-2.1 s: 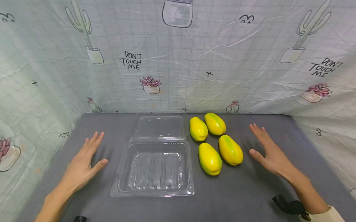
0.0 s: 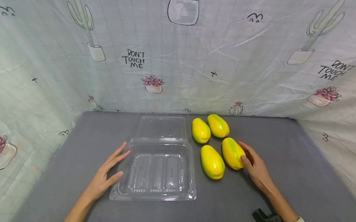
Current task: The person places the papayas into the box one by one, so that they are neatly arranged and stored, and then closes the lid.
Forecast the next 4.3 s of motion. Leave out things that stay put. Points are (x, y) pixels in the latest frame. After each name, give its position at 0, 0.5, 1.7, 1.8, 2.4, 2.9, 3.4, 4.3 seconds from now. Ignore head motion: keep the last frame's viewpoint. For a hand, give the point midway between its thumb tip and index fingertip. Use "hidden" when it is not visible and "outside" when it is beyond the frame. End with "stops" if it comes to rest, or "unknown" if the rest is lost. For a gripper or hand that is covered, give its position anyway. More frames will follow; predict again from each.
yellow-green papaya: (234, 154) (234, 153) (234, 153) (234, 153) (237, 150) (237, 147) (236, 140) (217, 130)
left hand: (124, 165) (124, 166) (123, 176) stops
right hand: (240, 150) (239, 150) (238, 150) (238, 150) (244, 149) (245, 145) (244, 140) (224, 131)

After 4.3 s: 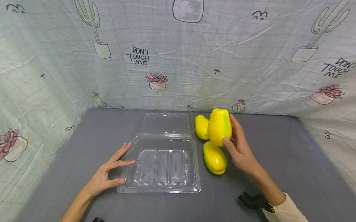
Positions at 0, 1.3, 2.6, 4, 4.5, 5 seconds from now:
yellow-green papaya: (220, 127) (174, 136) (153, 142) (150, 150) (149, 153) (148, 154)
right hand: (227, 128) (180, 139) (155, 144) (151, 153) (150, 155) (149, 155)

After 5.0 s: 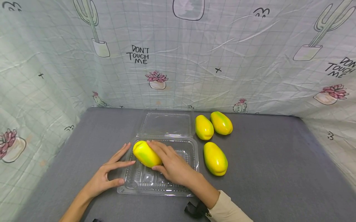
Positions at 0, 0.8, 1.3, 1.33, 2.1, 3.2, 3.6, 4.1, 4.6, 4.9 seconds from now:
right hand: (148, 156) (148, 157) (147, 157) (147, 157) (149, 155) (152, 152) (152, 152) (153, 151) (158, 151) (168, 147)

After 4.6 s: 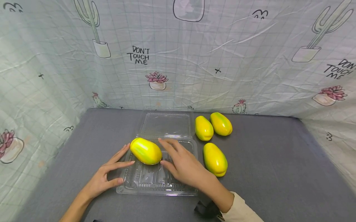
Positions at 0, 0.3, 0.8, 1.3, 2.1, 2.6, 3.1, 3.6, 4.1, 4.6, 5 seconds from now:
right hand: (158, 152) (168, 147) (187, 144) (204, 147) (218, 151) (216, 153) (215, 154) stops

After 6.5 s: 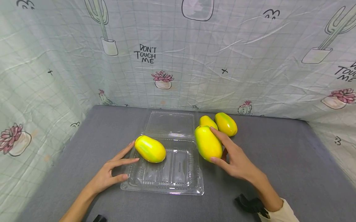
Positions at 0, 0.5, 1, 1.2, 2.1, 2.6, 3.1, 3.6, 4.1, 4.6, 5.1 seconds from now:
yellow-green papaya: (209, 144) (202, 142) (195, 141) (193, 140) (184, 143) (179, 146) (178, 150) stops
right hand: (211, 145) (204, 144) (197, 144) (195, 143) (185, 144) (179, 148) (177, 152) stops

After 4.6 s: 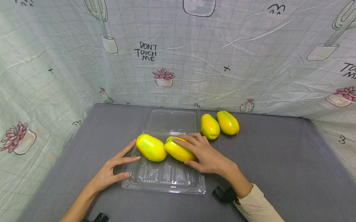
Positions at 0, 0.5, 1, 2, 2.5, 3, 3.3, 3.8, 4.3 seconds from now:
right hand: (178, 152) (178, 152) (178, 152) (192, 138) (207, 129) (218, 122) (227, 118) (239, 116) (241, 119)

